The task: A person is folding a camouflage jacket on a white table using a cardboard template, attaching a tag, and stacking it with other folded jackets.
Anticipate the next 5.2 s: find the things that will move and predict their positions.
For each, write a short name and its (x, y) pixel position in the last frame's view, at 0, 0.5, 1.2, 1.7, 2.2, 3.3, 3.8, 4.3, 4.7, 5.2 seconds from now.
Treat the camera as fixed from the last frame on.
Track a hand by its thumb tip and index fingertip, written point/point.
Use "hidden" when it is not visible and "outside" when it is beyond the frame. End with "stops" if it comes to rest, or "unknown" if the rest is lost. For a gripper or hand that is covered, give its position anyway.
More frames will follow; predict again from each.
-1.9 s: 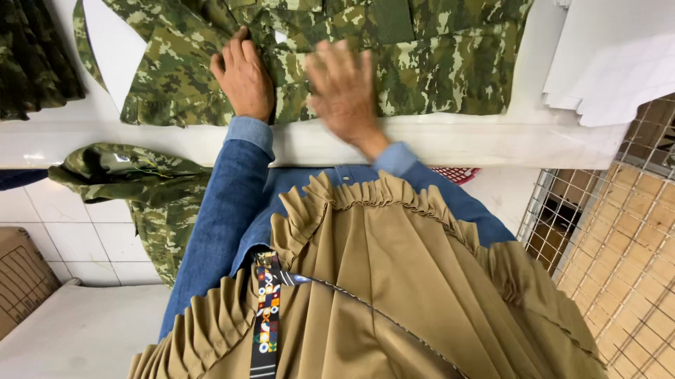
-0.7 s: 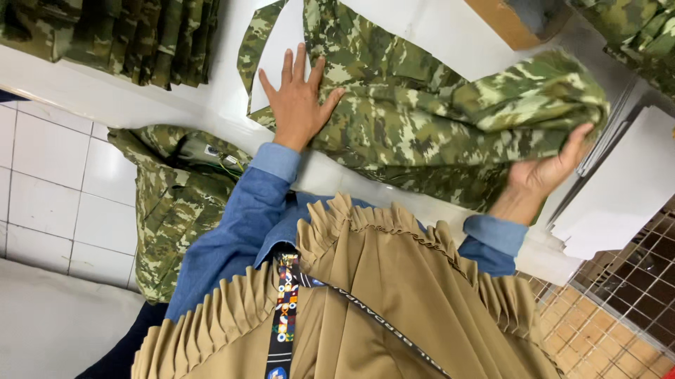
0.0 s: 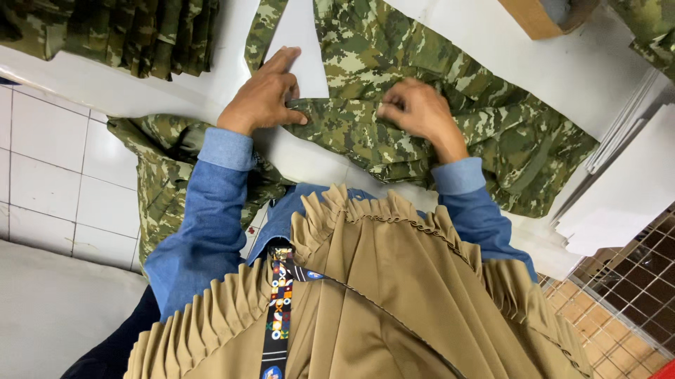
camouflage jacket with white cardboard insert: (422, 116) (415, 119) (420, 117) (420, 116) (425, 118) (430, 141) (447, 149) (436, 146) (417, 146) (428, 150)
left hand: (304, 129)/(292, 114) (301, 100)/(290, 105) (309, 81)/(307, 74) (334, 72)/(317, 84) (317, 47)/(308, 68) (337, 102)/(332, 100) (332, 106)/(326, 103) (321, 111)/(318, 110) (323, 111)/(319, 113) (325, 111)/(319, 103)
right hand: (389, 117)/(392, 105) (381, 88)/(397, 90) (341, 96)/(355, 75) (348, 90)/(363, 96) (328, 82)/(342, 88) (343, 105)/(350, 108) (342, 101)/(352, 101) (608, 27)/(632, 37) (565, 43)/(584, 32) (352, 115)/(346, 107)

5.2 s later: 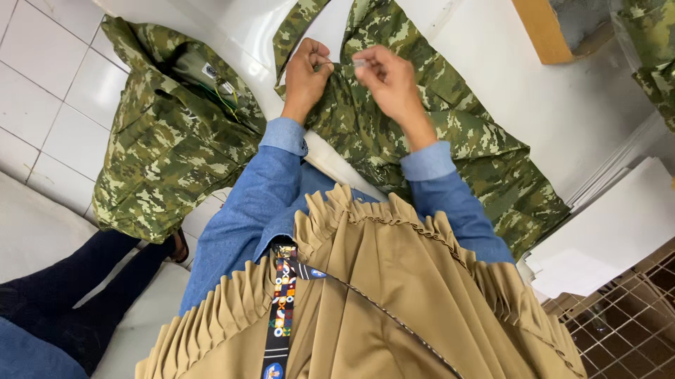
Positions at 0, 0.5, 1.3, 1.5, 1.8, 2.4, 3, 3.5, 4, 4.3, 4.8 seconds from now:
camouflage jacket with white cardboard insert: (427, 132) (427, 127) (428, 129) (427, 131) (428, 129) (430, 127) (411, 129) (405, 126) (409, 127) (406, 130) (430, 120)
small clear plastic clip: (359, 63) (338, 66) (340, 64) (341, 63) (342, 63) (336, 65) (331, 51) (334, 53) (338, 55) (336, 59) hidden
left hand: (334, 67)/(330, 56) (331, 72)/(329, 62) (340, 64)/(334, 72) (342, 81)/(337, 71) (337, 73)/(337, 70) (334, 71)/(336, 58) (332, 73)/(335, 52) (334, 72)/(331, 50) (334, 71)/(329, 52) (332, 73)/(329, 55) (332, 64)/(329, 51)
right hand: (360, 74)/(356, 66) (341, 83)/(348, 83) (344, 68)/(350, 70) (344, 69)/(348, 69) (344, 68)/(347, 69) (343, 73)/(344, 74) (341, 61)/(341, 58) (338, 50)/(340, 48) (353, 50)/(339, 49) (355, 52)/(339, 55) (349, 79)/(335, 50)

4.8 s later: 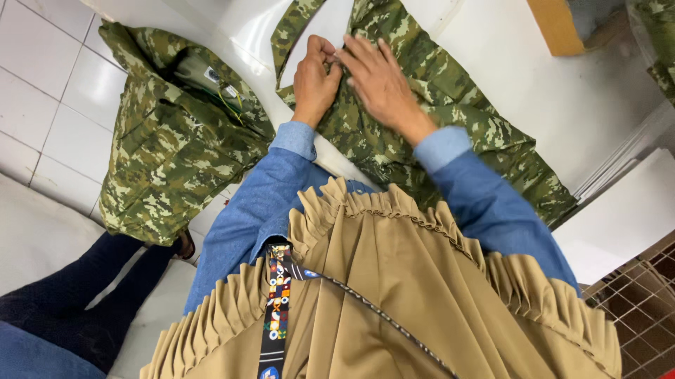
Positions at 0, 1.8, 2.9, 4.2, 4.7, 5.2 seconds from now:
camouflage jacket with white cardboard insert: (438, 118) (452, 135) (442, 130) (443, 119) (464, 135) (442, 132)
left hand: (337, 63)/(333, 50) (401, 142)/(402, 130) (408, 106)/(410, 66) (408, 129)/(395, 90) (415, 130)/(415, 120) (406, 124)/(390, 118)
right hand: (354, 77)/(339, 49) (442, 150)/(449, 138) unknown

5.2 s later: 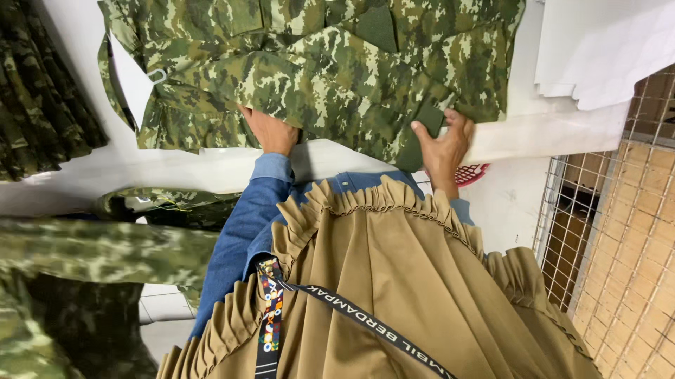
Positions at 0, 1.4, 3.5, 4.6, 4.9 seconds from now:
camouflage jacket with white cardboard insert: (327, 79) (307, 89) (199, 87) (254, 80) (275, 95)
left hand: (291, 103)/(281, 108) (339, 139)/(330, 142) (270, 122)/(280, 96) (263, 167)/(273, 175) (262, 171)/(265, 165)
right hand: (419, 128)/(448, 119) (337, 42)/(332, 2) outside/(232, 7) (345, 99)/(353, 97) (353, 121)/(365, 85)

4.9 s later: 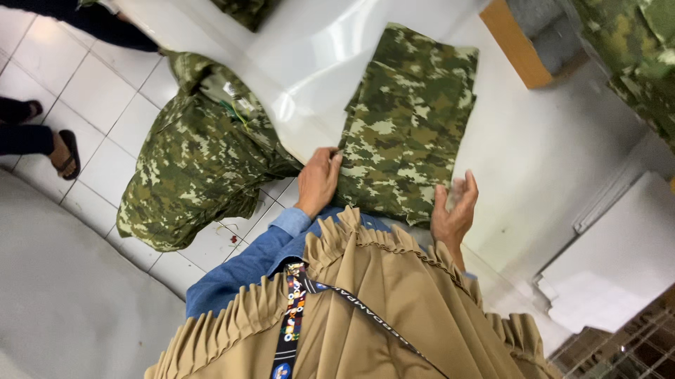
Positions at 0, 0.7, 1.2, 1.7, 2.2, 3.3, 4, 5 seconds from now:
camouflage jacket with white cardboard insert: (406, 126) (411, 114) (421, 114) (419, 120) (421, 121) (426, 121) (422, 138) (406, 133)
left hand: (343, 161)/(341, 158) (393, 64)/(389, 46) (400, 53)/(395, 52) (399, 100)/(390, 100) (411, 98)/(402, 85) (428, 78)/(417, 63) (412, 61)/(401, 69) (405, 68)/(399, 66)
right hand: (437, 190)/(465, 177) (474, 80)/(478, 87) (492, 79)/(494, 90) (419, 84)/(444, 56) (425, 75)/(450, 41) (458, 93)/(464, 116) (414, 71)/(418, 75) (415, 49)/(423, 50)

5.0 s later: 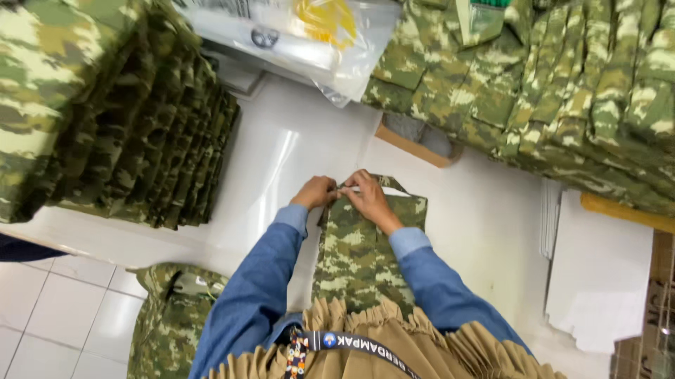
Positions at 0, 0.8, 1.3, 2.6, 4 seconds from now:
small clear plastic clip: hidden hidden (373, 171) (338, 182) (357, 191)
left hand: (345, 197)/(339, 196) (341, 193)/(339, 198) (344, 196)/(341, 200) (341, 191)/(338, 197) (411, 211)/(414, 200)
right hand: (345, 187)/(352, 185) (403, 131)/(411, 135) (377, 175)/(379, 170) (339, 182)/(336, 185) (413, 209)/(422, 206)

